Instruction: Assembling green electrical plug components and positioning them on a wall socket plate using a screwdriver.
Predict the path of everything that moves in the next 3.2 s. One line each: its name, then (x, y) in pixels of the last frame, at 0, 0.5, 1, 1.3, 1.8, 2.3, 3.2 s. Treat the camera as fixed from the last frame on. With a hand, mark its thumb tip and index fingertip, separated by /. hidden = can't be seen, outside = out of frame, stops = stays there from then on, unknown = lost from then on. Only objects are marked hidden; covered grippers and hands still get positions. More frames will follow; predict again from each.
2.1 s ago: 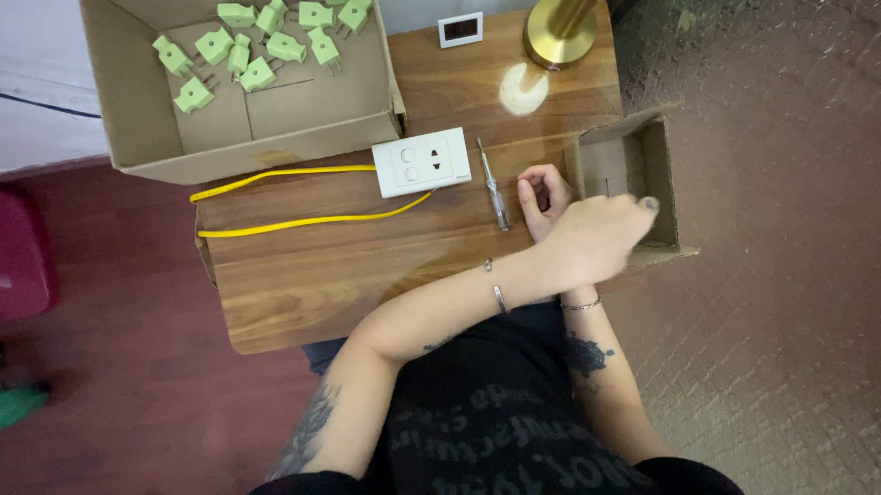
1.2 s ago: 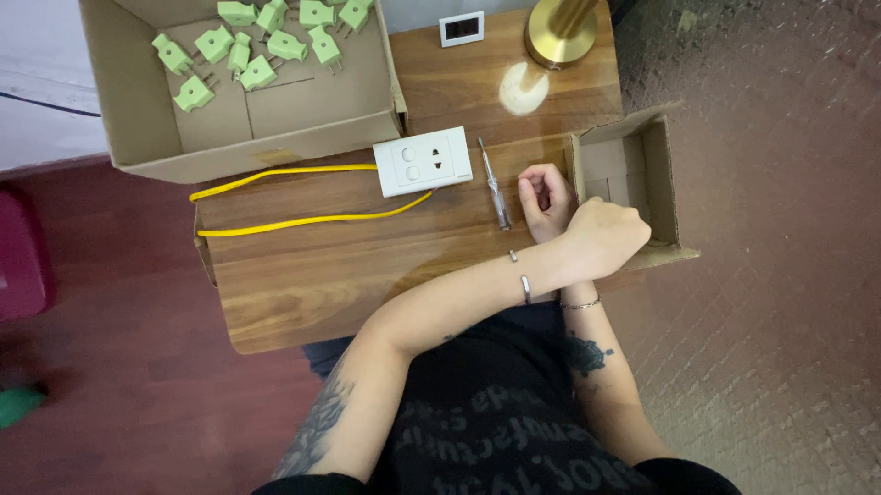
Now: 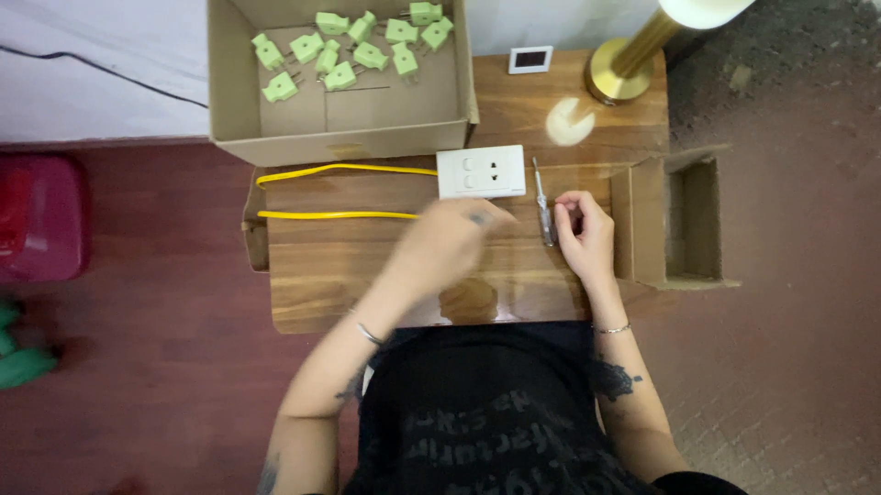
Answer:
green plug body: (403, 59) (403, 59) (411, 79) (422, 70) (471, 249) (479, 236) (478, 239)
left hand: (484, 231)/(506, 227) (371, 56)/(394, 61) (383, 68)/(394, 66) (417, 86)/(399, 66) (475, 261)/(472, 243) (471, 245)/(480, 237) (478, 250)/(479, 229)
right hand: (561, 209)/(558, 203) (563, 210)/(560, 208) (556, 209)/(553, 208) (558, 211)/(554, 210) (554, 211)/(552, 207) (553, 211)/(550, 206) (533, 225)/(550, 225)

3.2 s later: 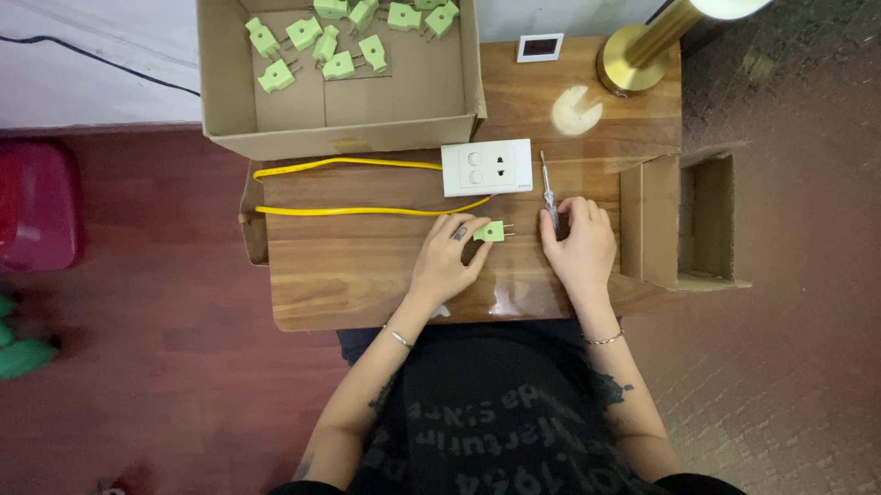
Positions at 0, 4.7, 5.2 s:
right hand: (544, 215)/(563, 214) outside/(851, 242) (544, 227)/(563, 221)

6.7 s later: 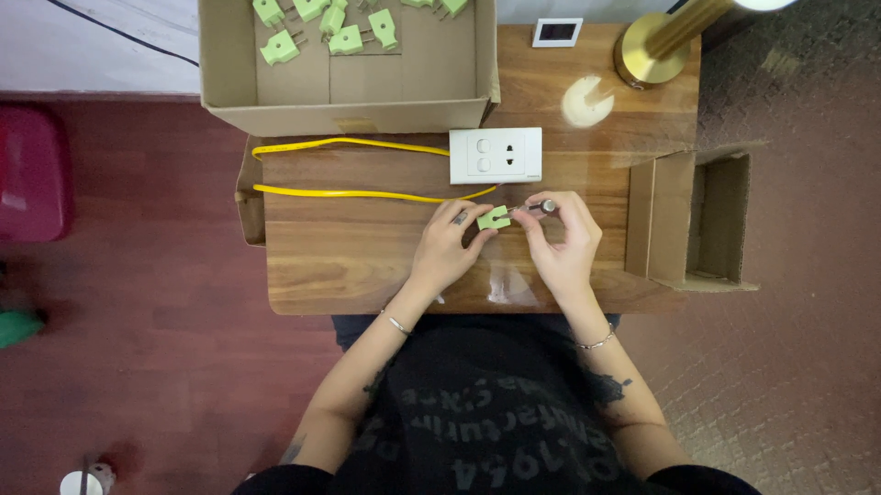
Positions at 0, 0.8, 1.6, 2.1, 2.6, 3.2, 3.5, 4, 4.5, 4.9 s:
clear-handled screwdriver: (534, 208) (521, 211) (525, 216) (516, 216) (515, 219) (514, 218) (510, 222) (510, 227) (511, 214) (512, 224)
right hand: (514, 207)/(531, 202) (498, 210)/(511, 210) (517, 226)/(507, 205) (517, 214)/(500, 215) (493, 230)/(510, 211) (496, 231)/(503, 202) (497, 229)/(500, 215) (489, 241)/(501, 215) (515, 222)/(492, 207) (497, 235)/(502, 218)

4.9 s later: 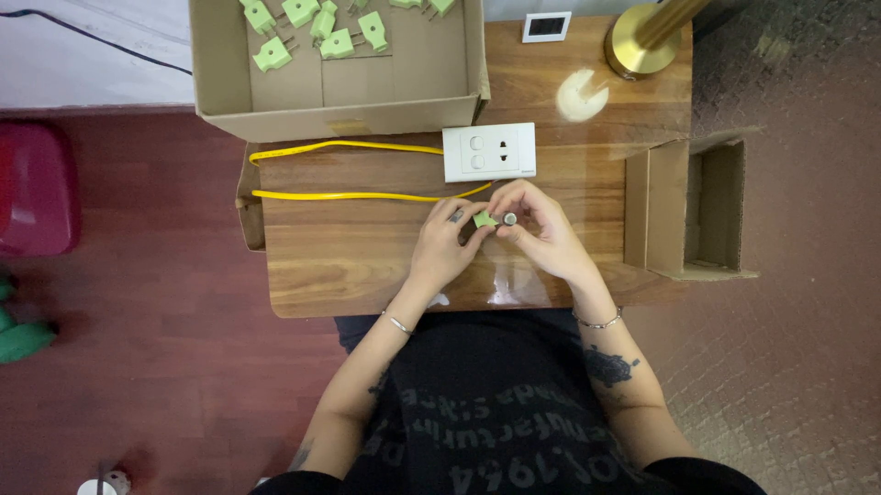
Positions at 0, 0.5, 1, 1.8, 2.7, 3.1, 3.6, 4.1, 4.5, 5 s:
clear-handled screwdriver: (507, 219) (511, 210) (509, 212) (507, 208) (508, 204) (535, 210) (583, 175) (573, 170) stops
right hand: (492, 230)/(496, 213) (503, 222)/(490, 201) (499, 220)/(493, 211) (496, 215)/(495, 199) (501, 209)/(494, 193) (528, 212)/(531, 196) (582, 187)/(592, 191) (568, 193)/(570, 189) (521, 210)/(517, 203) (525, 204)/(520, 198)

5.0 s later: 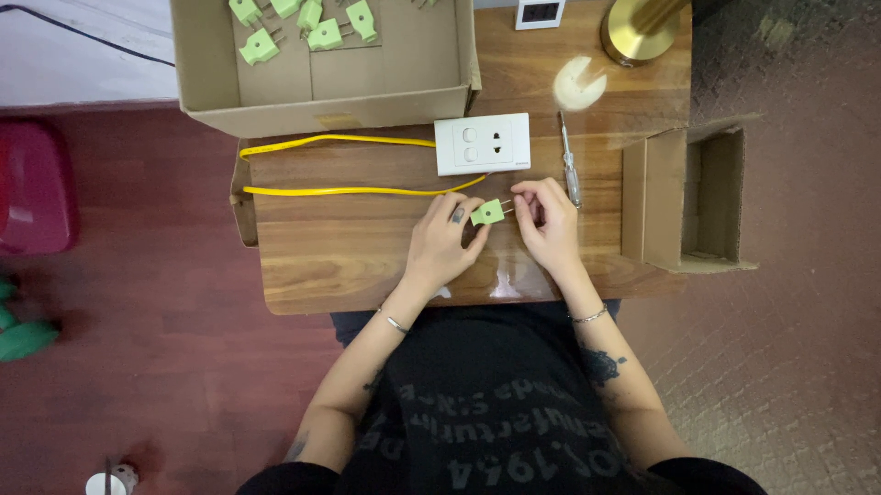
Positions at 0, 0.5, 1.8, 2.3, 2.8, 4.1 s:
green plug cover: hidden hidden (498, 207) (496, 198) (494, 206) (512, 192)
right hand: (519, 196)/(514, 191) (494, 227)/(495, 210) (503, 220)/(506, 196) (506, 208)/(502, 191) (509, 207)/(498, 203) (517, 205)/(512, 198)

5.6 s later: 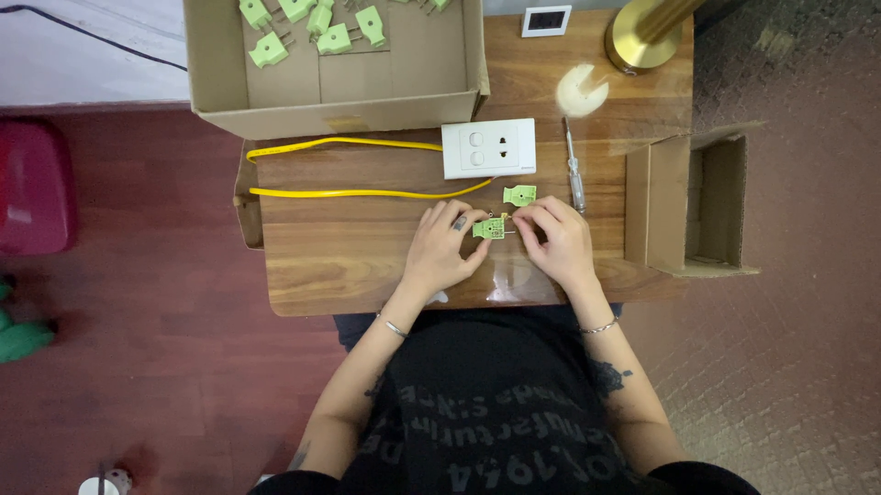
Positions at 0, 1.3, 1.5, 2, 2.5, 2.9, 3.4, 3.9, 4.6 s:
yellow cable: (368, 193) (368, 193) (368, 193) (368, 193) (368, 193) (368, 193) (367, 193) (363, 212) (362, 215)
metal plug prong: (507, 232) (507, 233) (507, 233) (516, 216) (515, 216) hidden hidden hidden hidden
left hand: (487, 243)/(485, 219) (487, 243)/(485, 220) (488, 242)/(486, 219) (487, 242)/(486, 219) (487, 243)/(486, 221) (486, 245)/(487, 218) (470, 202)/(479, 191) (460, 224)/(468, 217) (467, 230)/(470, 228)
right hand: (516, 219)/(515, 219) (507, 235)/(510, 232) (507, 235)/(511, 233) (521, 222)/(523, 221) (520, 220)/(521, 217) (502, 239)/(505, 220) stops

